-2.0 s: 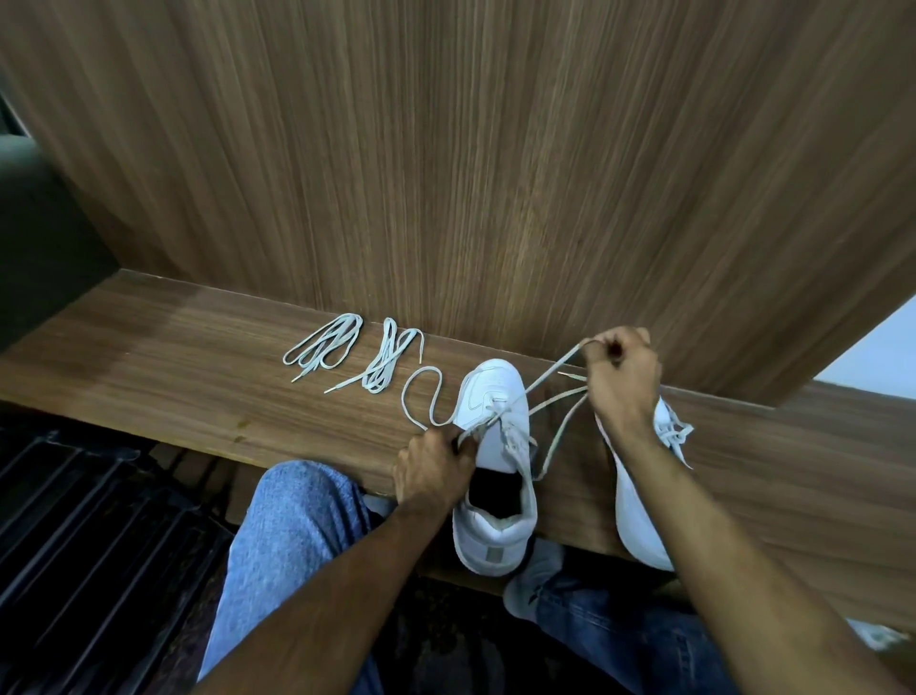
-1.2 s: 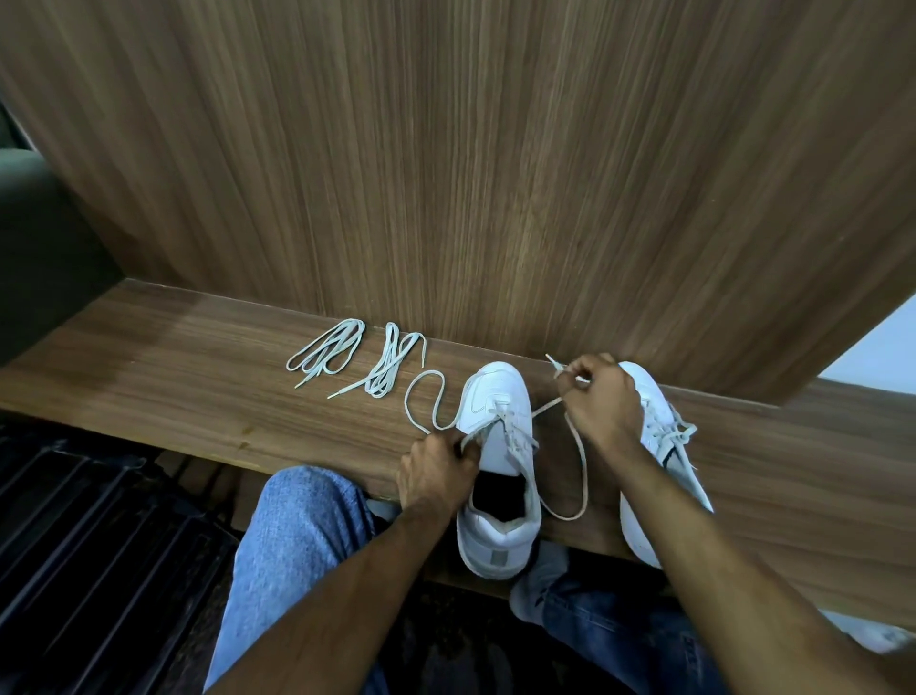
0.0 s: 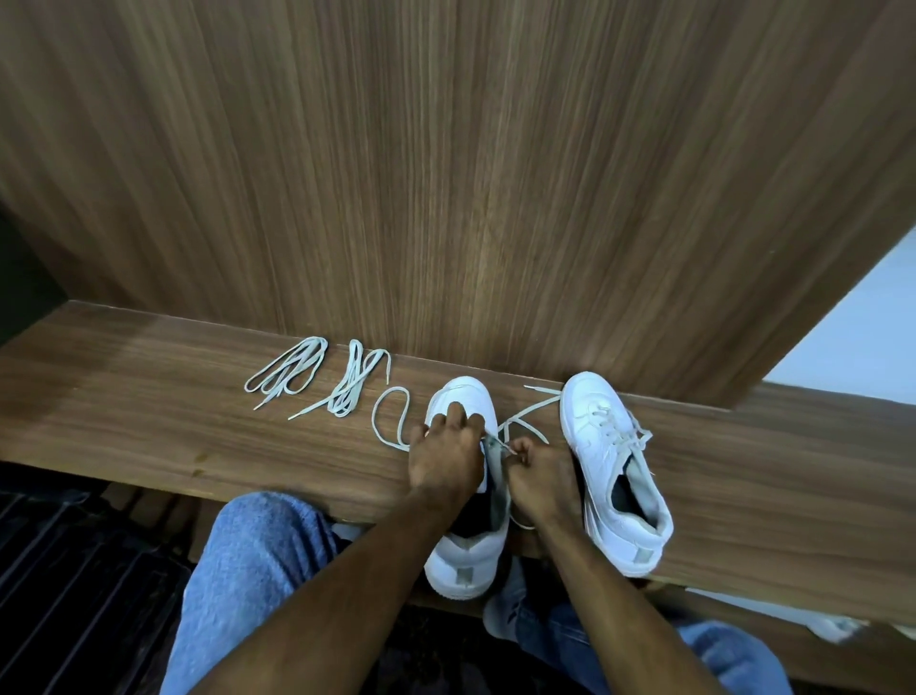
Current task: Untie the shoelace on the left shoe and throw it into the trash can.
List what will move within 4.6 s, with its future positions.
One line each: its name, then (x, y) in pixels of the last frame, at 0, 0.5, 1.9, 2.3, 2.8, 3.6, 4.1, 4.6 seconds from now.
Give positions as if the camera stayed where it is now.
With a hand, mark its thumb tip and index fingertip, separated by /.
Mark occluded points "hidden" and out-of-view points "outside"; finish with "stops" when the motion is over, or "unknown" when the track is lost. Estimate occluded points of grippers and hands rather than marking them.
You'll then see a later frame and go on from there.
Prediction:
white shoelace: (487, 437) (452, 422) (445, 393) (404, 414) (455, 396) (415, 415) (420, 406) (459, 429)
left hand: (472, 445)/(475, 422) (447, 422)/(458, 412) (419, 359)/(412, 355) (475, 426)/(468, 417) (438, 378)/(434, 373) (478, 433)/(474, 441) (445, 393)/(422, 393) (441, 442)/(435, 444)
right hand: (510, 454)/(500, 459) (509, 459)/(499, 458) (510, 455)/(500, 449) (508, 456)/(503, 459) (511, 458)/(501, 455) (508, 458)/(502, 456) (507, 459)/(500, 458) (495, 459)/(479, 415)

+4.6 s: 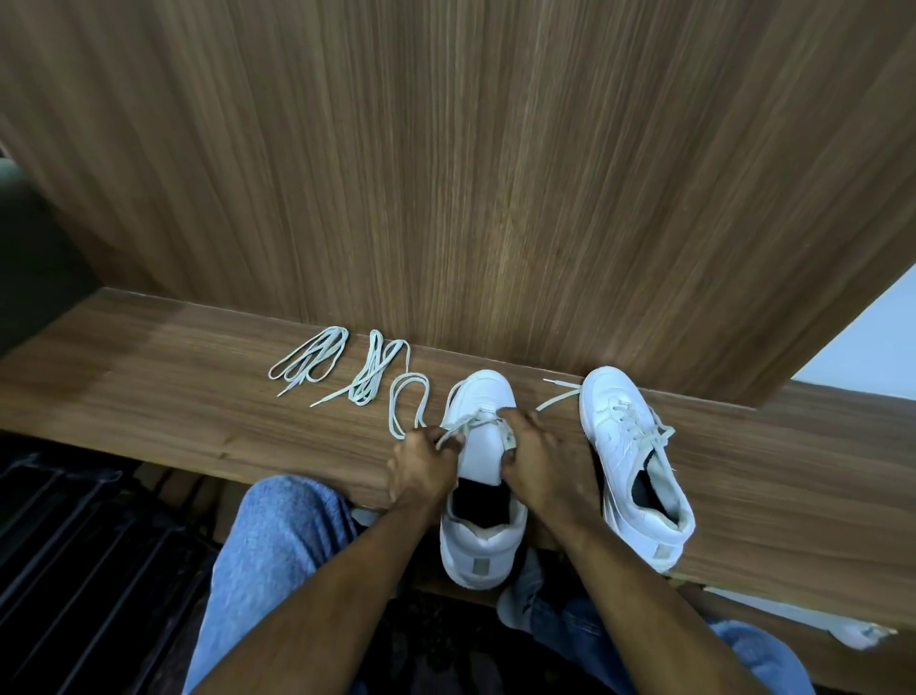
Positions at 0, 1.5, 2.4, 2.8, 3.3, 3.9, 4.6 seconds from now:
white shoelace: (478, 420) (477, 421) (472, 425) (504, 410) (470, 423) (485, 419) (515, 424)
right hand: (514, 450)/(499, 407) (504, 415)/(508, 391) (480, 433)/(482, 415) (560, 373)/(549, 366) (488, 421)/(479, 424) (516, 427)/(511, 424) (510, 398)/(505, 404)

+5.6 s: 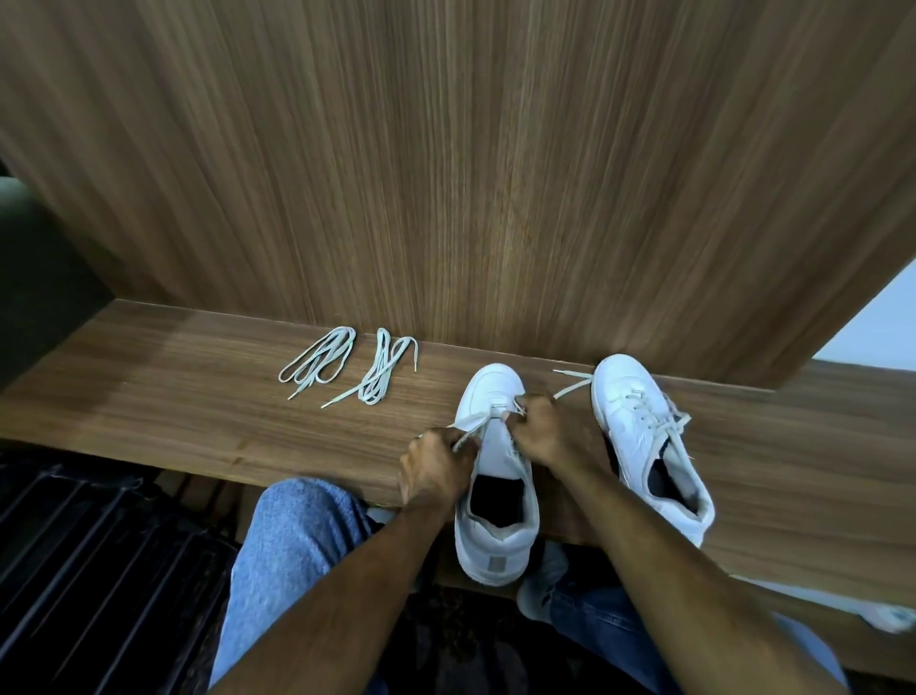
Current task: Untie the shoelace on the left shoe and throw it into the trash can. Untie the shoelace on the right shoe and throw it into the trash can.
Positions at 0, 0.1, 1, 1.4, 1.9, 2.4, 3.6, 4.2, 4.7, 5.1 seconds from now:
white sneaker: (495, 473) (495, 474) (495, 474) (496, 474) (495, 473) (495, 474) (502, 447) (502, 447) (502, 447) (488, 460)
white shoelace: (507, 408) (506, 410) (528, 383) (523, 413) (563, 405) (544, 437) outside outside hidden hidden
left hand: (476, 433)/(470, 434) (478, 434)/(470, 435) (478, 432)/(470, 436) (478, 433)/(471, 437) (481, 431)/(474, 436) (479, 432)/(471, 434) outside (901, 612)/outside (637, 474)/(642, 461) (520, 518)/(522, 492)
right hand: (499, 413)/(510, 425) (503, 412)/(516, 424) (508, 374)/(514, 378) (519, 414)/(521, 421) (562, 370)/(552, 382) (561, 469)/(548, 460) outside outside (699, 496)/(695, 476) (631, 496)/(634, 454)

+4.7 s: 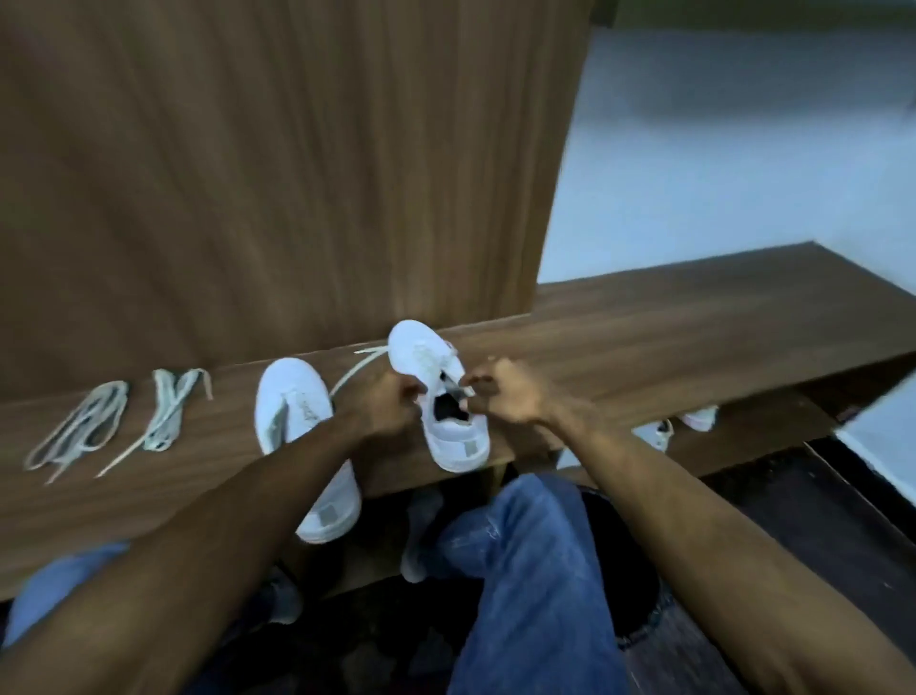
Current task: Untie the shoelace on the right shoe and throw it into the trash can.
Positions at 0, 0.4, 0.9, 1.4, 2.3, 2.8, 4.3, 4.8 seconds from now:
white sneaker: (301, 427) (260, 442) (158, 407) stops
white sneaker: (439, 396) (431, 396) (395, 424) (397, 427) (398, 428) (399, 427) (398, 429) (379, 435)
white shoelace: (434, 360) (434, 360) (434, 360) (390, 396) (314, 320) (370, 410) (366, 418) (353, 397)
left hand: (418, 408)/(424, 397) (337, 488)/(340, 466) (372, 419)/(365, 417) (366, 422)/(374, 399) (291, 229)/(292, 231) (370, 395)/(352, 407) (385, 381)/(390, 386) (349, 346)/(348, 348)
right hand: (462, 405)/(461, 392) (424, 429)/(421, 395) (365, 475)/(371, 442) (414, 416)/(417, 411) (412, 422)/(419, 422) (414, 418)/(420, 422) (414, 408)/(424, 422) (396, 405)/(413, 415)

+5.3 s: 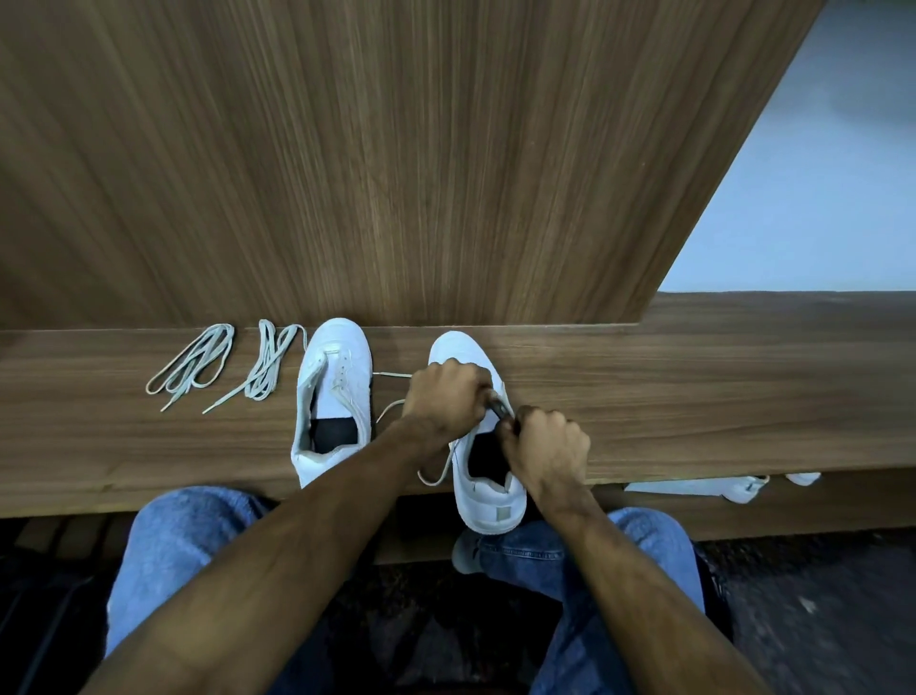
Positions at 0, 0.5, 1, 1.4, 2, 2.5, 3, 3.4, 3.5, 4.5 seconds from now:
white sneaker: (332, 403) (347, 403) (357, 410) (335, 392) (326, 400) stops
white shoelace: (444, 441) (458, 409) (458, 409) (458, 409) (491, 404) (462, 389) (475, 404) (507, 376) (509, 371) (472, 402)
left hand: (489, 385)/(487, 384) (455, 365)/(451, 385) (380, 424)/(361, 382) (347, 403)/(343, 341) (493, 400)/(481, 387) (472, 363)/(467, 374) (473, 419)/(459, 399) (467, 408)/(454, 391) (473, 396)/(456, 393) (473, 391)/(469, 397)
right hand: (507, 413)/(520, 422) (503, 410)/(517, 424) (498, 407)/(501, 393) (502, 407)/(506, 394) (498, 413)/(508, 401) (501, 412)/(503, 407) (505, 412)/(484, 400) (539, 338)/(535, 341) (527, 343)/(518, 331) (490, 416)/(500, 425)

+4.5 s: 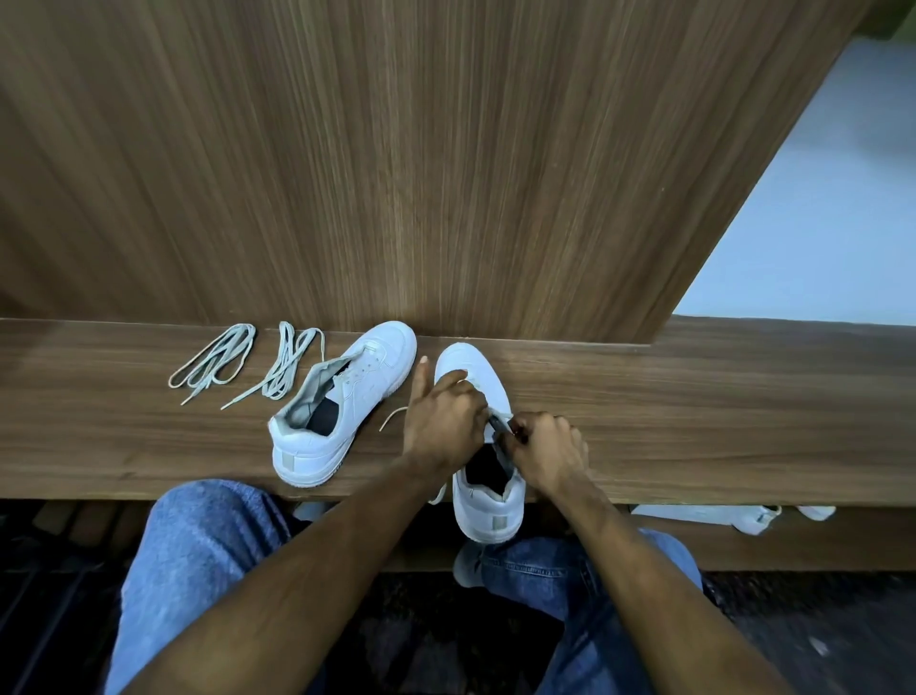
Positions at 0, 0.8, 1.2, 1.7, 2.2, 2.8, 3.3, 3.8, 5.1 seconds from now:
white shoelace: (484, 413) (402, 421) (460, 422) (476, 406) (482, 403) (483, 395) (470, 411) (514, 392) (470, 406)
left hand: (485, 402)/(481, 408) (478, 393)/(481, 402) (461, 364)/(449, 354) (470, 421)/(456, 435) (468, 422)/(452, 439) (468, 423)/(453, 436) (465, 425)/(449, 434) (463, 426)/(457, 435) (458, 435)/(449, 450)
right hand: (500, 428)/(510, 438) (502, 430)/(508, 435) (503, 428)/(509, 430) (504, 428)/(502, 401) (519, 399)/(514, 400) (511, 383)/(504, 392) (476, 418)/(475, 415) (583, 353)/(576, 347) (492, 426)/(494, 405)

